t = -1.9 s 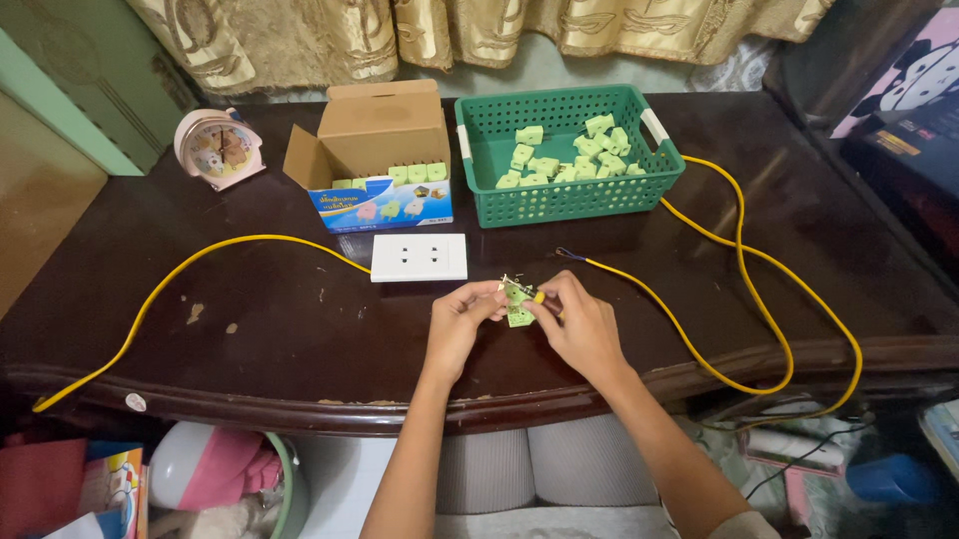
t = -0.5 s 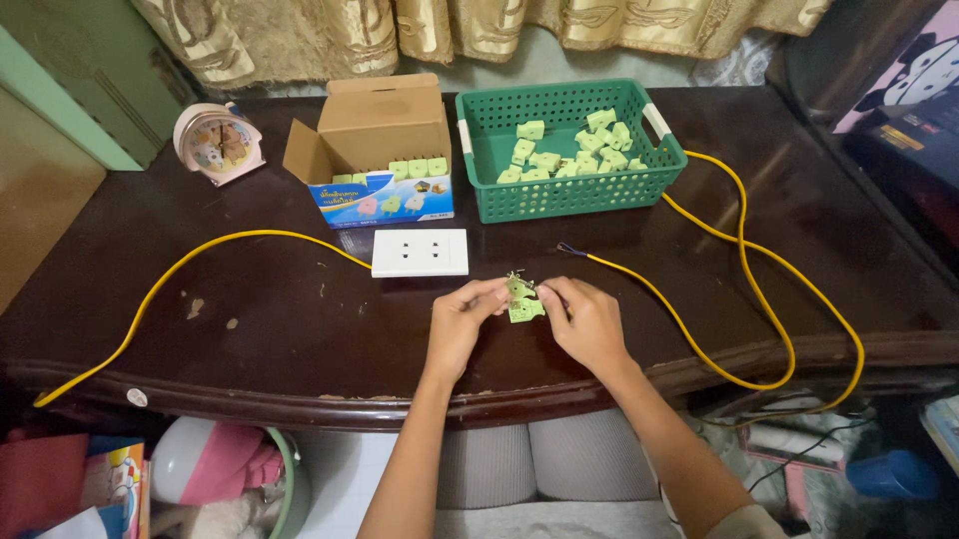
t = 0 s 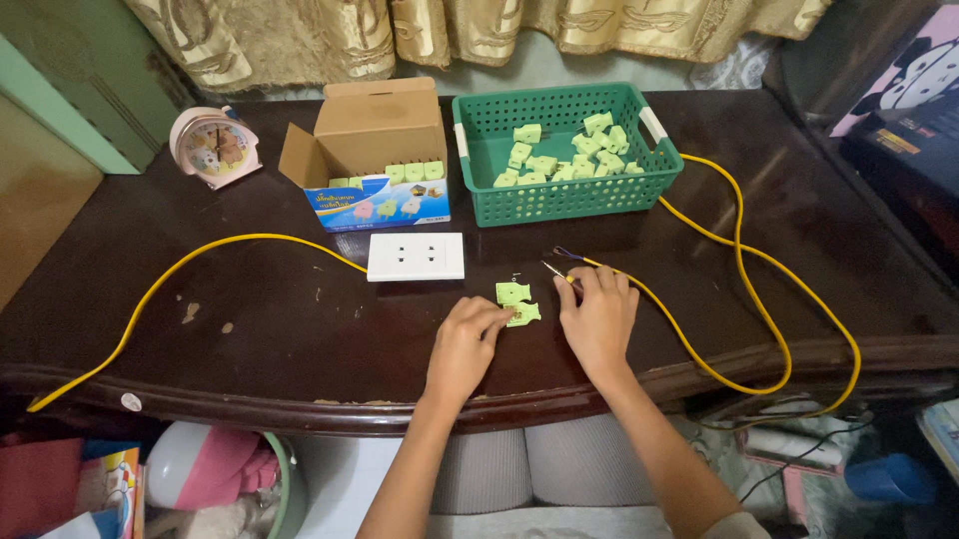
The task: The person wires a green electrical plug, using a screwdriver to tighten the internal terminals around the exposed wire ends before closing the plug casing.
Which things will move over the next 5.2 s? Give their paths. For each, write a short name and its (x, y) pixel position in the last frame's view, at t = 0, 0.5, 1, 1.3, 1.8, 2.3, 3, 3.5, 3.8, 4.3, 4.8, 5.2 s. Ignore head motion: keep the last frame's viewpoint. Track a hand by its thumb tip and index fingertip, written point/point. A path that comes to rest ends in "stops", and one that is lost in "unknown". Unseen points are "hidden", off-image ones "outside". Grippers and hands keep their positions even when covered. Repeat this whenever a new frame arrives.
red and yellow screwdriver: (569, 279) (571, 282) (590, 298) stops
green electrical plug: (523, 313) (523, 313) (523, 313) (512, 316) (510, 311) (516, 312) (541, 297) (538, 297) (534, 288) (501, 286) (499, 288) (513, 276)
left hand: (504, 321)/(516, 313) (495, 324)/(506, 322) (510, 329)/(508, 328) (507, 330)/(497, 313) (481, 302)/(472, 284) (483, 299)/(476, 288) (515, 298)/(513, 282) (514, 300)/(503, 292) (519, 293)/(508, 302) (500, 282)/(490, 277) (501, 289)/(495, 277) (516, 300)/(514, 280)
right hand: (558, 281)/(572, 279) (554, 287)/(573, 281) (512, 302)/(513, 286) (521, 319)/(524, 307) (511, 324)/(511, 316) (515, 323)/(511, 306) (542, 305)/(550, 296) (549, 297)/(547, 291) (546, 282)/(542, 277) (514, 281)/(505, 274) (513, 283)/(503, 277) (530, 277)/(519, 274)

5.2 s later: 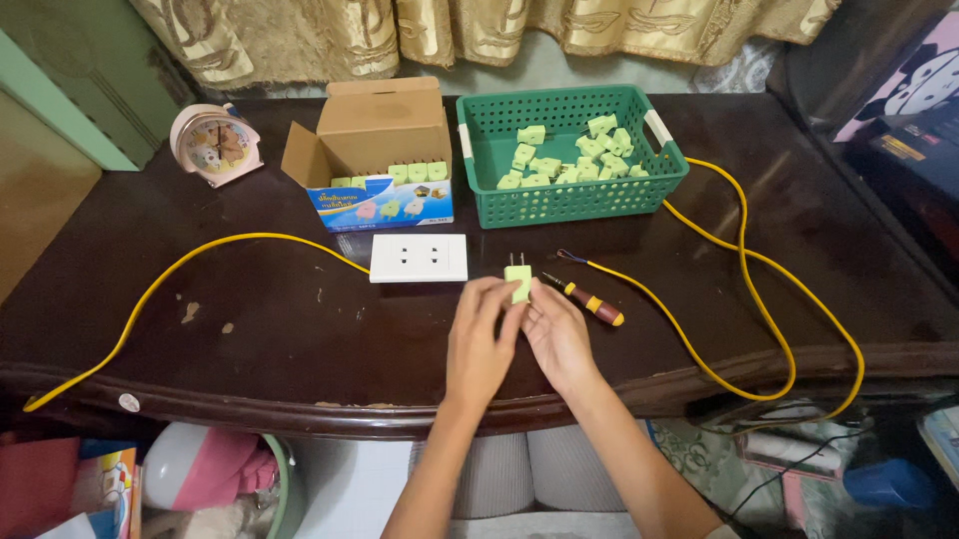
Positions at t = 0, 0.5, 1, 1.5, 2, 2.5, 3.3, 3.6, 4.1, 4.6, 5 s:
red and yellow screwdriver: (590, 301) (590, 301) (590, 301) (590, 301) (590, 301) (590, 301) (522, 292) (512, 291) (512, 292) (513, 296) (514, 300)
green electrical plug: (517, 281) (519, 283) (513, 271) (489, 260) (486, 262) (507, 268) stops
left hand: (519, 305)/(517, 285) (536, 309)/(519, 290) (523, 290)/(512, 267) (488, 268)/(488, 262) (479, 267)/(490, 264) (496, 270)/(507, 272) (487, 271)/(495, 263) (488, 272)/(494, 263) (492, 276)/(495, 263) stops
right hand: (533, 282)/(522, 278) (532, 284)/(524, 282) (529, 281)/(516, 274) (517, 290)/(523, 276) (505, 261)/(505, 262) (507, 269)/(510, 249) (523, 297)/(536, 284) (521, 294)/(529, 288) (520, 282)/(524, 272) (512, 287)/(525, 279) (527, 275)/(530, 277)

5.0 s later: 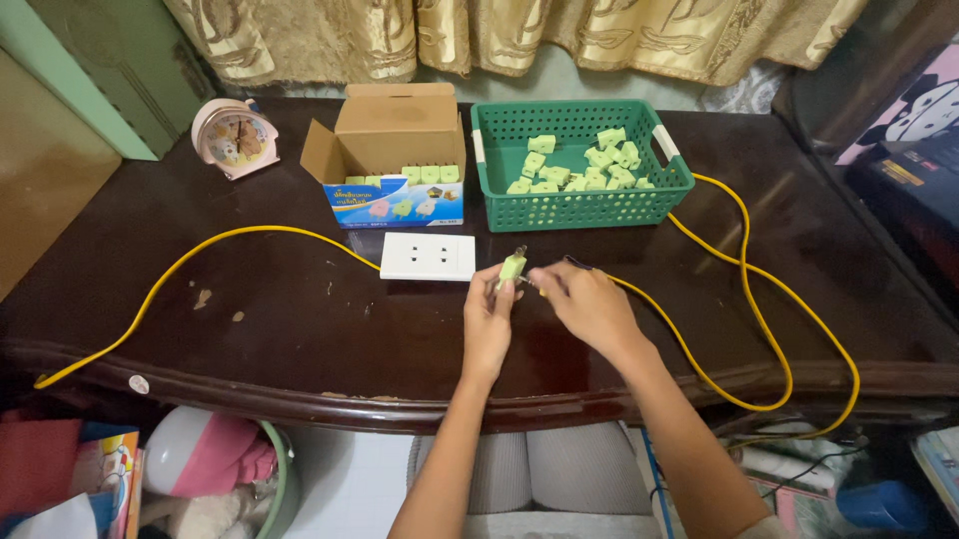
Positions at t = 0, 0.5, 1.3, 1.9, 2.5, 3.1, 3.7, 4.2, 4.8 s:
red and yellow screwdriver: (541, 289) (544, 289) (538, 288) (536, 287) (537, 292) (545, 304) (538, 298) (546, 308) (559, 279)
green electrical plug: (511, 269) (512, 268) (510, 270) (510, 271) (511, 270) (514, 272) (513, 272) (520, 275) (382, 154)
left hand: (509, 279)/(509, 265) (509, 282)/(506, 265) (507, 285)/(507, 268) (505, 284)/(504, 270) (506, 284)/(507, 270) (509, 287)/(510, 270) (506, 286)/(508, 268) (509, 289)/(513, 271) (384, 162)/(369, 145)
right hand: (539, 276)/(541, 279) (539, 275)/(543, 279) (532, 297)/(548, 294) (536, 290)/(546, 305) (540, 285)/(538, 314) (543, 284)/(534, 317) (537, 293)/(534, 318) (546, 293)/(535, 319) (560, 295)/(549, 303)

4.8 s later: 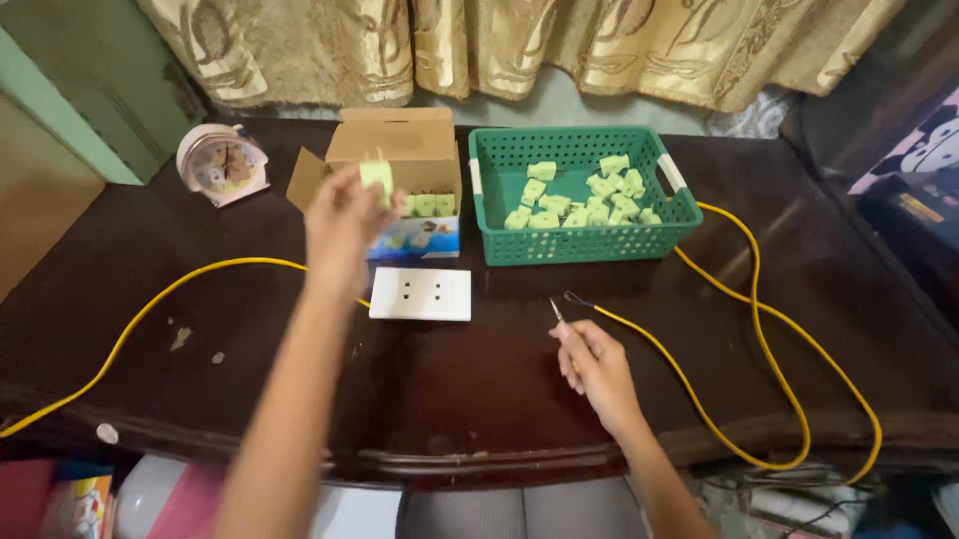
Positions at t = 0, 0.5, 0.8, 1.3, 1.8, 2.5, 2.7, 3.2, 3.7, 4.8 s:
red and yellow screwdriver: (562, 320) (559, 314) (560, 313) (563, 312) (565, 309) (583, 321) (583, 322) (552, 312) (534, 310) (530, 311)
green electrical plug: (376, 180) (364, 191) (357, 197) (349, 205) stops
green electrical plug: (518, 219) (518, 219) (518, 219) hidden hidden (523, 336) stops
left hand: (378, 189)/(363, 169) (376, 200)/(353, 181) (376, 195)/(342, 178) (523, 206)/(528, 210) (544, 198)/(534, 169) (519, 355)/(529, 317) (521, 367)/(522, 331) (523, 365)/(521, 335) (523, 361)/(521, 331) (517, 360)/(520, 334)
right hand: (563, 330)/(551, 337) (561, 326)/(550, 336) (564, 325)/(552, 337) (565, 323)/(554, 334) (566, 318)/(555, 332) (581, 327)/(583, 303) (594, 315)/(614, 298) (551, 300)/(567, 285) (541, 299)/(526, 274) (544, 290)/(529, 280)

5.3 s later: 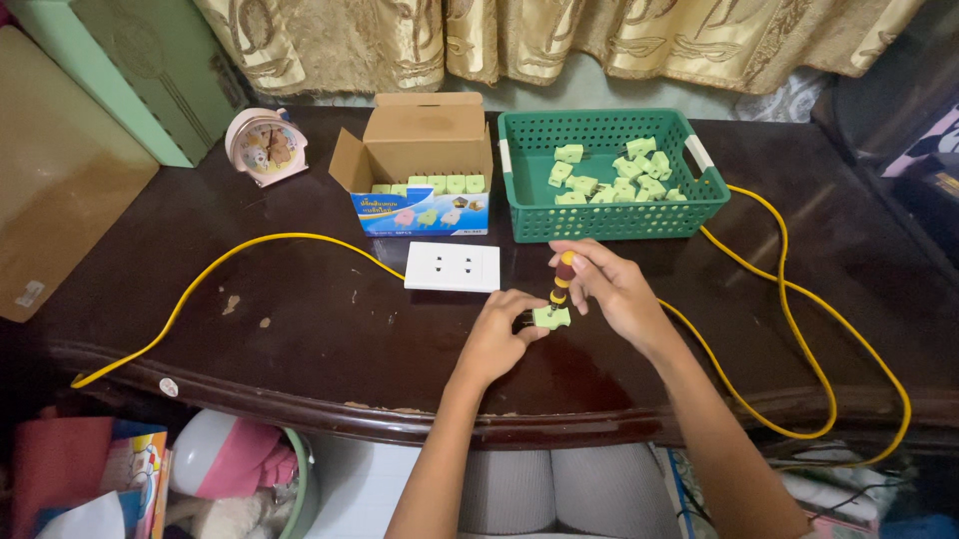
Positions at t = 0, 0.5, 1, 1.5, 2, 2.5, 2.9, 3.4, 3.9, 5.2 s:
right hand: (579, 259)/(553, 246) (575, 262)/(555, 240) (572, 268)/(557, 260) (556, 260)/(562, 250) (559, 254)/(545, 238) (571, 254)/(562, 243) (578, 259)/(561, 250) (561, 260)/(560, 252) (578, 256)/(561, 237) (579, 247)/(551, 237)

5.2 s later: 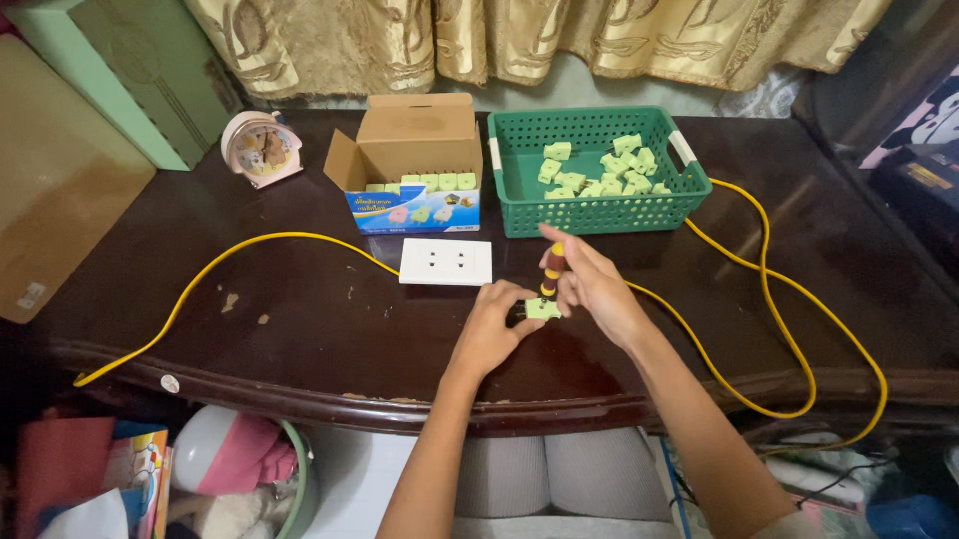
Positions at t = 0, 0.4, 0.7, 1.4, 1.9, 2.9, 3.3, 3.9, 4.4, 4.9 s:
red and yellow screwdriver: (553, 273) (549, 271) (554, 274) (555, 274) (579, 267) (587, 280) (588, 281) (587, 282) (597, 272) (569, 278)
metal plug pin: hidden hidden hidden hidden hidden hidden hidden hidden (512, 303) (525, 275)
left hand: (540, 324)/(536, 298) (541, 323)/(534, 295) (541, 324)/(534, 295) (540, 325)/(535, 296) (540, 326)/(535, 290) (537, 322)/(534, 297) (539, 331)/(538, 317) (557, 317)/(541, 296) (511, 303)/(510, 303) (519, 287)/(520, 286)
right hand: (568, 239)/(541, 231) (558, 246)/(538, 233) (550, 259)/(550, 249) (557, 257)/(552, 244) (580, 249)/(579, 245) (600, 269)/(595, 265) (600, 268)/(595, 265) (597, 270)/(595, 268) (583, 283)/(597, 269) (568, 284)/(563, 279)

